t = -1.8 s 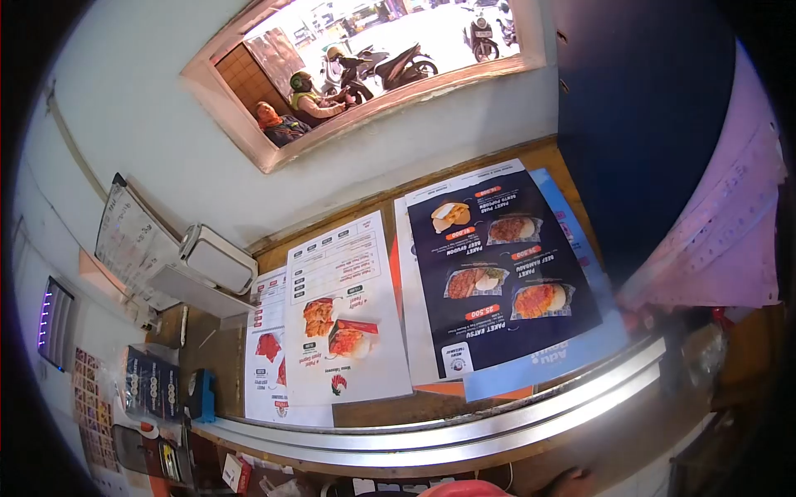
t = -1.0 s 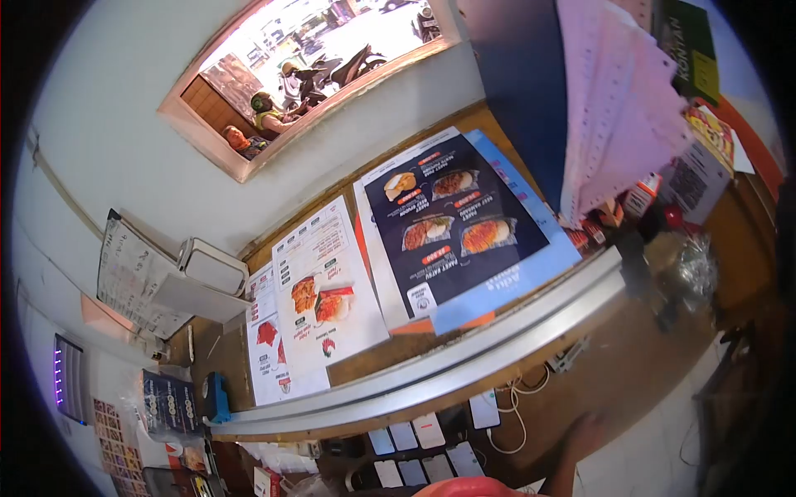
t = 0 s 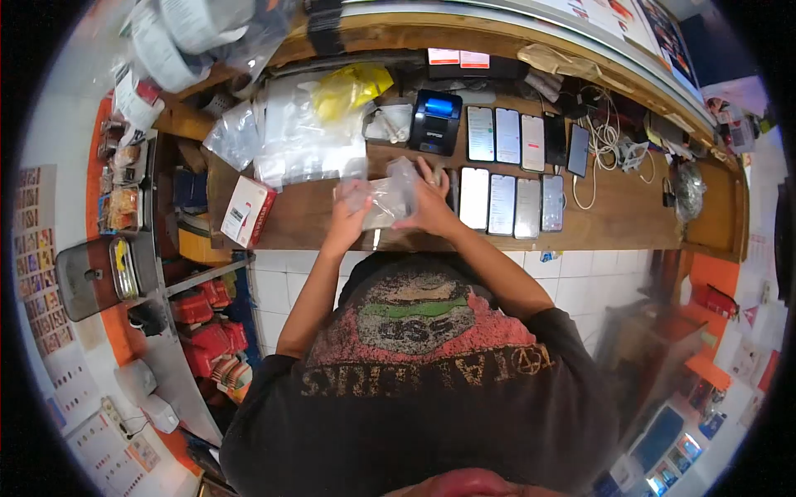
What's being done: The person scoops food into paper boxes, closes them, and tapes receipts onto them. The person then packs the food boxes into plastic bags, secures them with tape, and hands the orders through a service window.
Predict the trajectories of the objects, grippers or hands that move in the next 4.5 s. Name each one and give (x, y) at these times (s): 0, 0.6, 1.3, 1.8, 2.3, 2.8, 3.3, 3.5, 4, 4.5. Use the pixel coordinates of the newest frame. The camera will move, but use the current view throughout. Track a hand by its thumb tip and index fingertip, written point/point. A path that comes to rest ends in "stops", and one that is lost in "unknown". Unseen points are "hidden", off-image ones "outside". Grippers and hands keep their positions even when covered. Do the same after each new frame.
food box wrapped in clear plastic bag: (381, 201) (368, 201) (366, 209) (353, 208) (355, 207) (362, 209) (376, 206) (372, 210) (368, 214) (363, 221)
left hand: (369, 199)/(369, 193) (366, 218)/(360, 201) (367, 207)/(363, 204) (365, 197)/(363, 194) (369, 195)/(363, 195) (373, 200)/(366, 188) (374, 213)/(378, 199) (385, 206)/(378, 198) (387, 214)/(383, 204) (389, 221)/(385, 214)
right hand: (394, 222)/(399, 170) (380, 212)/(376, 196) (433, 211)/(450, 194) (455, 159)/(455, 152) (399, 111)/(401, 112) (411, 117)/(407, 115) (397, 147)/(391, 146) (376, 176)/(371, 178) (374, 201)/(363, 198) (387, 222)/(375, 211)

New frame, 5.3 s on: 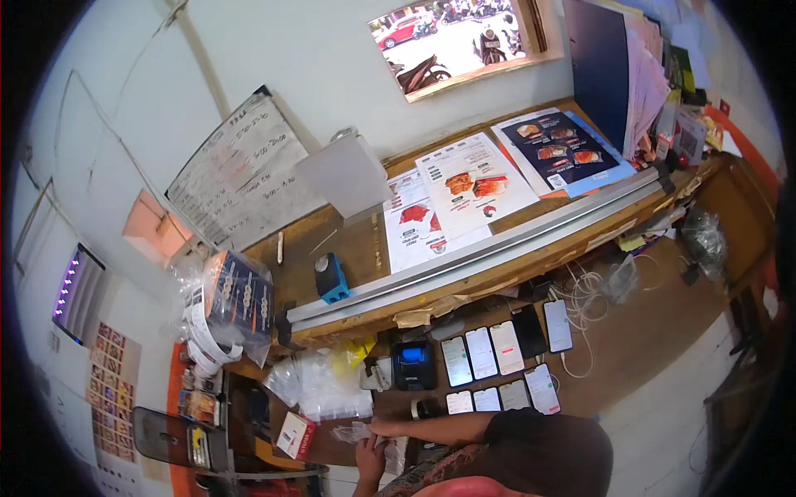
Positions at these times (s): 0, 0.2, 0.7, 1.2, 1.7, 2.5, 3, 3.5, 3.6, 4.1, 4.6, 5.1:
food box wrapped in clear plastic bag: (377, 445) (384, 444) (385, 443) (386, 444) (382, 438) (363, 432) stops
white printed receipt: hidden hidden hidden hidden (167, 297) (167, 297) (178, 295) (179, 369) (192, 391) (268, 403) (390, 453) (426, 466)
left hand: (383, 448)/(386, 442) (380, 447)/(380, 443) (382, 444)/(380, 443) (384, 444)/(381, 444) (376, 449)/(369, 448) (279, 455)/(275, 447) (250, 469)/(248, 465) (174, 417)/(167, 412) (163, 403)/(154, 397) (239, 396)/(245, 396) (380, 442)/(384, 438) (429, 460)/(433, 456)
right hand: (369, 431)/(375, 436) (382, 429)/(378, 421) (381, 434)/(377, 426) (385, 437)/(379, 428) (378, 441)/(375, 436) (159, 345)/(162, 343) (167, 305)/(167, 307) (170, 375)/(169, 372) (180, 394)/(177, 390) (260, 433)/(267, 416) (427, 451)/(430, 448) (420, 446)/(422, 451)

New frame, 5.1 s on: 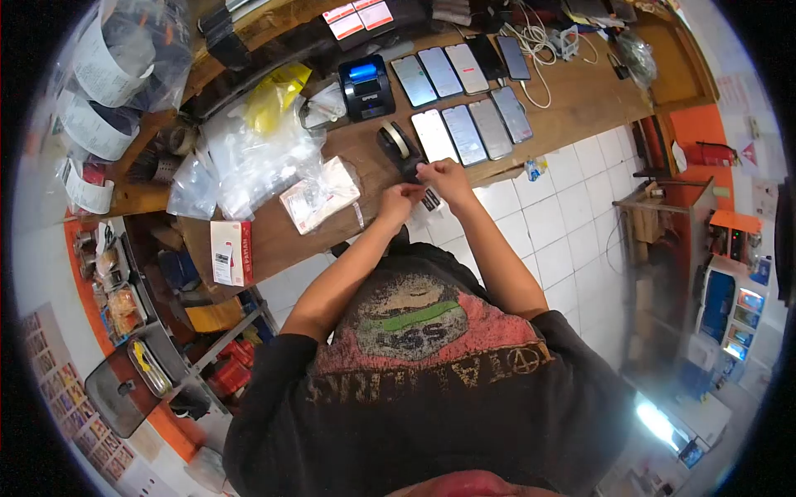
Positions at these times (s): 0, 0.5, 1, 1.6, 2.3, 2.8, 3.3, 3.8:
food box wrapped in clear plastic bag: (321, 195) (321, 195) (321, 195) (321, 195) (323, 199) (201, 178) hidden hidden
white printed receipt: (428, 201) (436, 207) (436, 215) (303, 215) (324, 231) (230, 238) hidden hidden
left hand: (423, 196)/(424, 191) (430, 193)/(432, 187) (428, 187)/(424, 192) (290, 207)/(290, 206) (296, 222)/(299, 211) (202, 258)/(185, 224) (240, 276)/(210, 260) (204, 276)/(199, 262)
right hand: (422, 166)/(422, 176) (454, 218)/(460, 226) (444, 221)/(451, 226) (323, 234)/(328, 236) (332, 237)/(342, 226) (226, 232)/(227, 180) unknown

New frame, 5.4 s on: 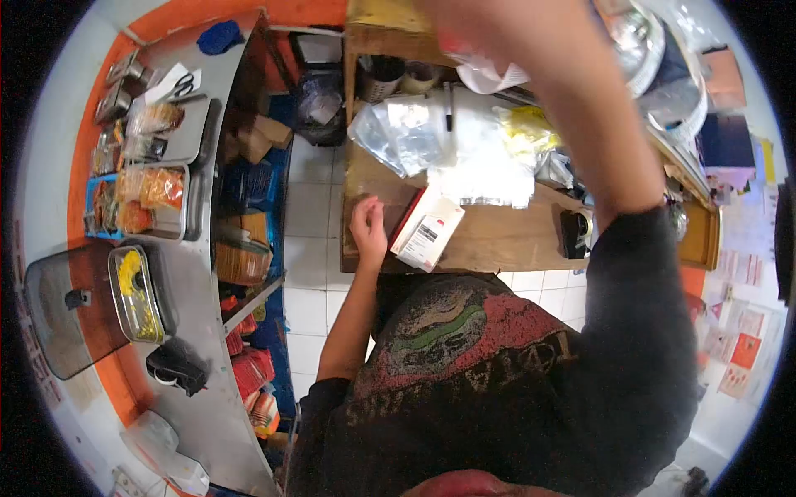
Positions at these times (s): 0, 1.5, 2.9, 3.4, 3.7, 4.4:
clear plastic bag: hidden (542, 214) (398, 142) (377, 216) (380, 213) (540, 262)
left hand: (379, 209)/(378, 199) (470, 231)/(490, 178) (353, 161)/(361, 161) (374, 190)/(376, 189) (386, 200)/(381, 200) (549, 247)/(540, 245)
right hand: outside (528, 182)/(518, 177) (455, 161)/(451, 163) (381, 199)/(385, 189) (388, 217)/(392, 200) (558, 249)/(549, 243)

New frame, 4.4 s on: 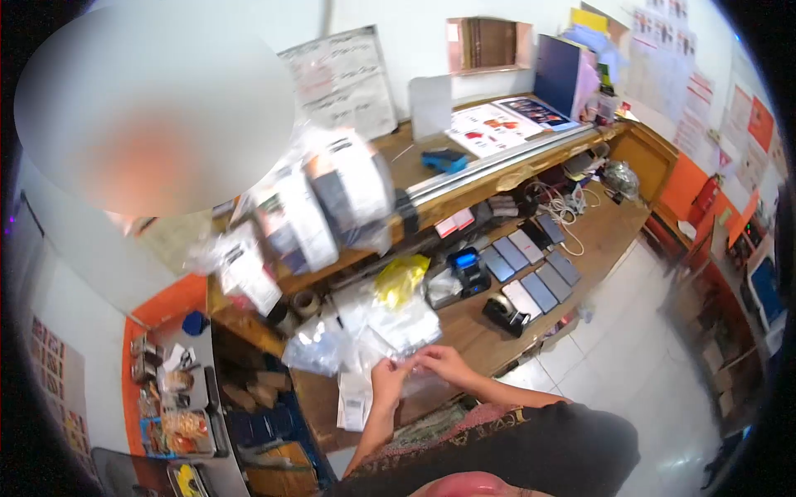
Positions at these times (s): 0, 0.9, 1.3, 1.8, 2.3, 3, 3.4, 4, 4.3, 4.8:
clear plastic bag: (413, 376) (465, 337) (478, 346) (459, 331) (468, 323) (490, 324) (474, 313) (474, 335) (461, 310) (487, 276)
left hand: (412, 361)/(405, 365) (450, 347)/(447, 347) (439, 344)/(438, 347) (429, 349)/(429, 350) (456, 338)/(451, 331) (481, 336)/(482, 325) (430, 333)/(422, 321) (456, 336)/(454, 327) (408, 332)/(405, 324) (426, 323)/(418, 314)
right hand: (417, 358)/(414, 358) (489, 317)/(486, 319) (506, 328)/(509, 325) (490, 307)/(492, 303) (474, 311)/(473, 306) (492, 299)/(493, 294) (503, 291)/(506, 287) (495, 315)/(492, 311) (504, 272)/(505, 271) (543, 260)/(547, 255)

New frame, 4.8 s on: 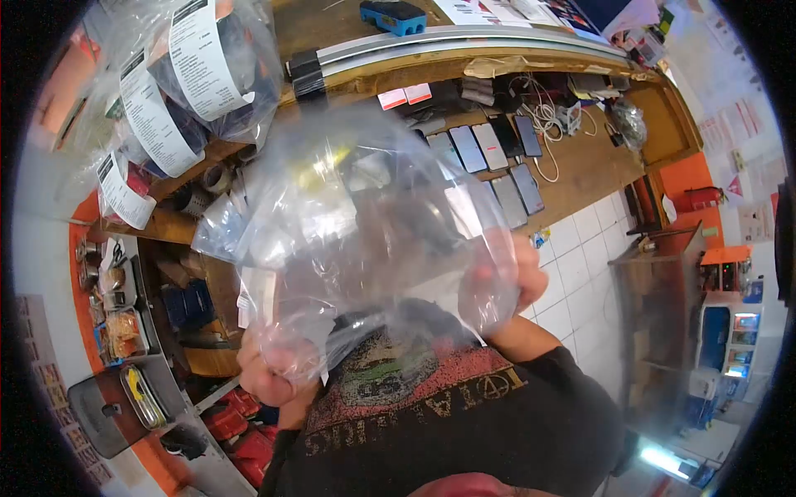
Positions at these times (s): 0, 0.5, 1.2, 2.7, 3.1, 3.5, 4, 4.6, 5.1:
red and white food box with receipt: (257, 298) (257, 298) (253, 305) (299, 285) (299, 279) (295, 283) (277, 278) stops
clear plastic bag: (373, 236) (343, 291) (320, 317) (282, 287) (275, 285) (289, 288) (276, 283) (273, 287) (272, 291)
left hand: (281, 279)/(268, 266) (287, 306)/(286, 308) (295, 340)/(291, 338) (239, 296)/(244, 297) (236, 287)/(237, 293) (243, 291)/(249, 290) (231, 293)/(233, 287) (257, 283)/(257, 268) (255, 315)/(259, 303)
right hand: (478, 243)/(488, 238) (399, 282)/(394, 267) (271, 305)/(255, 298) (306, 303)/(295, 282) (303, 299)/(292, 272) (320, 278)/(324, 257) (332, 248)/(336, 246) (287, 266)/(294, 266) (324, 152)/(328, 140)

